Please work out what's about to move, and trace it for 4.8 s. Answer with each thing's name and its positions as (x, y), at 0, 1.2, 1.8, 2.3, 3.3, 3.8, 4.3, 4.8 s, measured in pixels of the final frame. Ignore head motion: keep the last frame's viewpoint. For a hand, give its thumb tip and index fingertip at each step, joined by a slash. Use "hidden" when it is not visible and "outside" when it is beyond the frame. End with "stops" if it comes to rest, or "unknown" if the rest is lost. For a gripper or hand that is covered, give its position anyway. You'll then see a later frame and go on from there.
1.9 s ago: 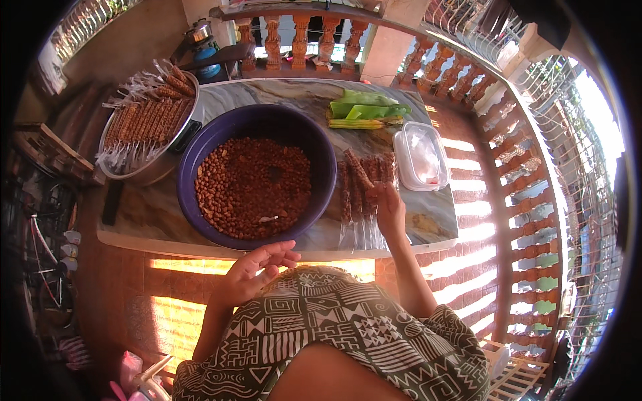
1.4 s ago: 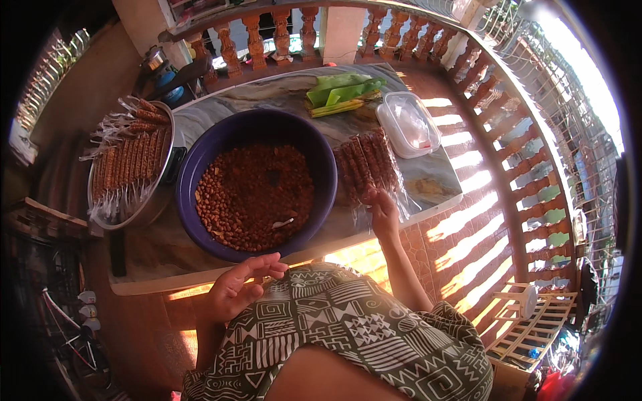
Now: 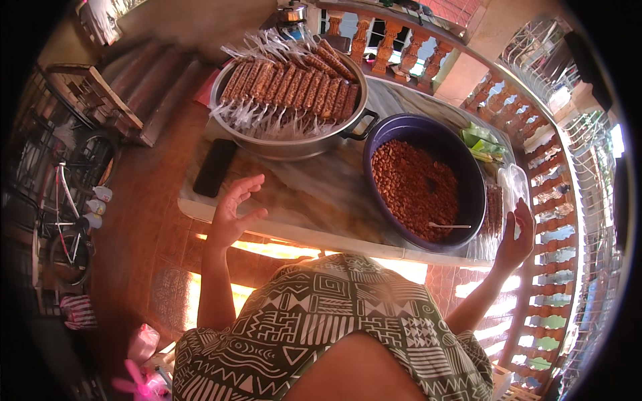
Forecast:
long clear plastic sleeve bag: hidden hidden (264, 121) (249, 117) (269, 108) (331, 210) (335, 201) (344, 210)
left hand: (264, 198)/(265, 191) (276, 156)/(274, 152) (255, 108)/(248, 109) (243, 105)/(239, 104) (260, 98)/(258, 100) (322, 199)/(324, 198) (280, 185)/(289, 195) (315, 198)/(301, 198)
right hand: (514, 213)/(520, 201) (512, 255)/(507, 254) (508, 234)/(506, 228) (503, 215)/(501, 209) (478, 217)/(479, 205) (330, 221)/(322, 176) (377, 219)/(369, 212) (380, 222)/(374, 218)

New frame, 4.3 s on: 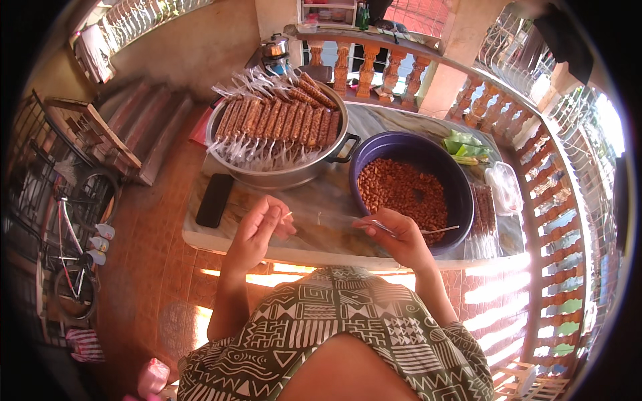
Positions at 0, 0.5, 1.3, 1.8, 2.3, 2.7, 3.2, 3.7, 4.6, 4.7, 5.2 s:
long clear plastic sleeve bag: (326, 218) (337, 226) (381, 220) (352, 226) (327, 234) (362, 243) (390, 235) (409, 233) (387, 221) (375, 220) (390, 205)
left hand: (275, 207)/(285, 216) (309, 217)/(297, 219) (296, 219)/(299, 219) (292, 217)/(294, 225) (268, 204)/(256, 187) (355, 243)/(354, 190) (389, 253)/(391, 220) (382, 244)/(382, 254) (331, 233)/(331, 241) (307, 220)/(306, 217) (385, 212)/(394, 208)
right hand: (367, 231)/(358, 225) (371, 234)/(365, 230) (413, 220)/(408, 220) (419, 227)/(414, 230) (389, 261)/(386, 255) (373, 242)/(370, 221) (406, 233)/(404, 228) (431, 214)/(435, 217) (435, 203)/(437, 202) (419, 201)/(422, 198) (409, 198)/(412, 191)

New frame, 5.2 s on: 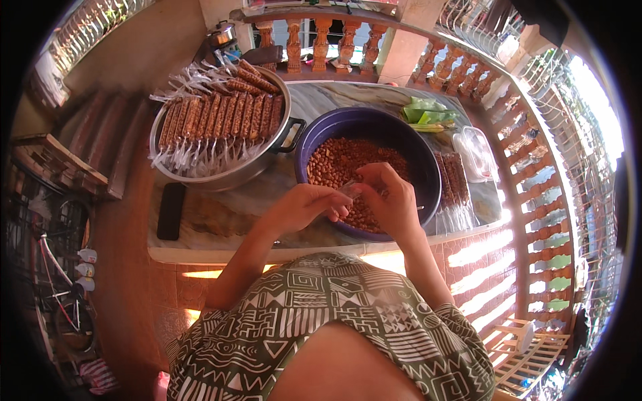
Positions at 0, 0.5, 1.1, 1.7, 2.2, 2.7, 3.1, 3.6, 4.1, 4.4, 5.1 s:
long clear plastic sleeve bag: (343, 194) (321, 184) (312, 183) (327, 174) (339, 174) (344, 177) (344, 176) (340, 179) (331, 173) (332, 167) (343, 175)
small white plastic spoon: (419, 208) (391, 212) (340, 144) (371, 155) (386, 142) (386, 143) (387, 141) (383, 140) (353, 178) (366, 169) (388, 132)
left hand: (338, 202)/(349, 195) (316, 191)/(332, 188) (303, 188)/(314, 183) (321, 170)/(335, 170) (338, 172)/(351, 175) (343, 173)/(357, 174) (344, 173)/(358, 170) (344, 172)/(357, 168) (330, 162)/(345, 154) (328, 160)/(344, 154) (343, 166)/(357, 161)
right hand: (363, 185)/(366, 177) (408, 211)/(404, 211) (359, 140)/(351, 140) (385, 155)/(379, 151) (399, 142)/(392, 135) (399, 142)/(392, 135) (398, 140)/(394, 135) (399, 134)/(396, 134) (355, 183)/(351, 179) (377, 169)/(372, 164) (403, 128)/(396, 121)

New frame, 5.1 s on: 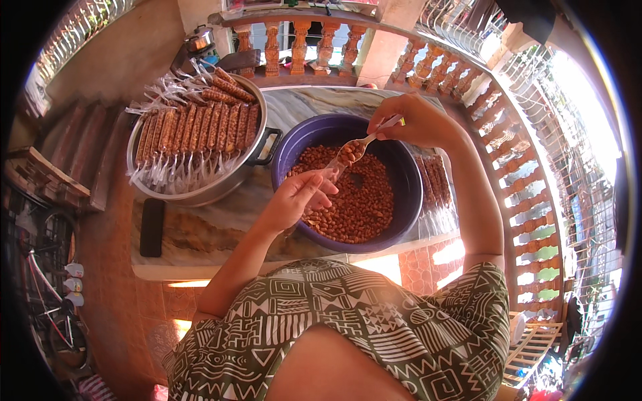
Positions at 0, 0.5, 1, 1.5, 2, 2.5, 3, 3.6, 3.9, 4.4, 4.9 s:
small white plastic spoon: (364, 142) (362, 144) (360, 170) (356, 174) (367, 136) (363, 138) (369, 161) (366, 162) (374, 131) (366, 132) (364, 134)
right hand: (380, 136)/(373, 129) (379, 135)/(374, 134) (372, 162)/(369, 162) (370, 170)/(364, 165) (383, 132)/(376, 126) (380, 127)/(374, 125) (381, 151)/(379, 153) (381, 159)/(374, 153) (388, 127)/(381, 120) (380, 126)/(373, 121) (379, 127)/(376, 125)

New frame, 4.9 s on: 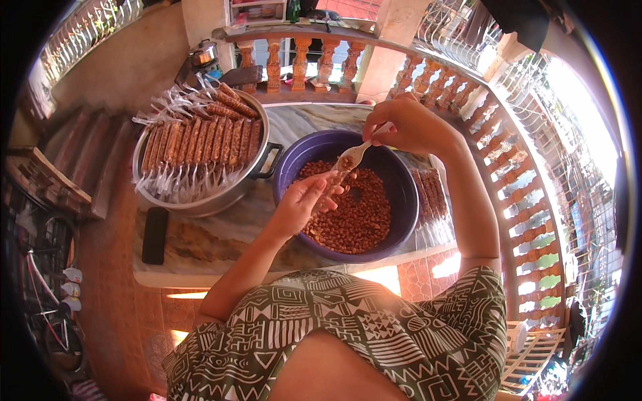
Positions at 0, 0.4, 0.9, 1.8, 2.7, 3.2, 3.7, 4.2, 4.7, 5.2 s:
long clear plastic sleeve bag: (325, 192) (320, 186) (310, 186) (322, 191) (322, 188) (317, 188) (319, 193) (320, 194) (303, 190) (291, 207)
small white plastic spoon: (361, 148) (369, 134) (330, 204) (361, 147) (355, 197) (351, 188) (360, 145) (361, 148) (368, 147) (324, 206)
left hand: (323, 181)/(337, 175) (314, 180)/(330, 169) (305, 178)/(320, 165) (321, 179)/(335, 174) (318, 181)/(333, 172) (314, 178)/(326, 169) (318, 179)/(331, 172) (320, 178)/(334, 173) (297, 180)/(314, 164) (284, 186)/(301, 165)
right hand: (375, 142)/(372, 140) (387, 126)/(381, 122) (335, 205)/(331, 200) (376, 139)/(368, 134) (366, 192)/(362, 190) (365, 186)/(359, 182) (376, 140)/(368, 133) (375, 138)/(371, 135) (380, 140)/(376, 138) (332, 205)/(328, 201)

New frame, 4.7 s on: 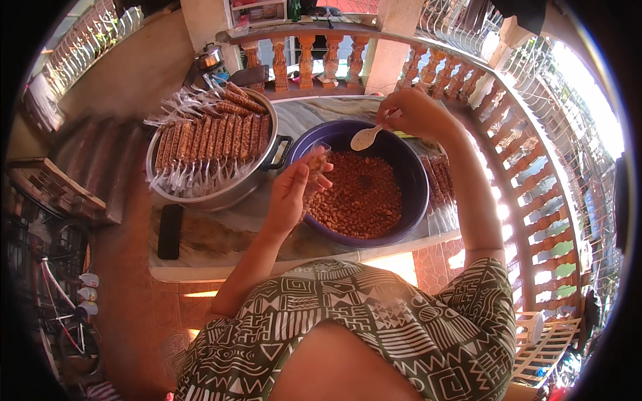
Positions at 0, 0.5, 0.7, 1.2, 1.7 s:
long clear plastic sleeve bag: (312, 175) (301, 192) (305, 190) (320, 187) (324, 185)
small white plastic spoon: (373, 132) (335, 195) (346, 182) (365, 127) (362, 133)
left hand: (305, 165)/(321, 151) (292, 171)/(309, 152) (302, 167)/(317, 155) (321, 166)/(336, 162) (324, 166)/(339, 162)
right hand: (385, 125)/(381, 123) (343, 193)/(339, 189) (357, 179)/(351, 175) (381, 121)/(373, 117) (377, 123)/(369, 119)

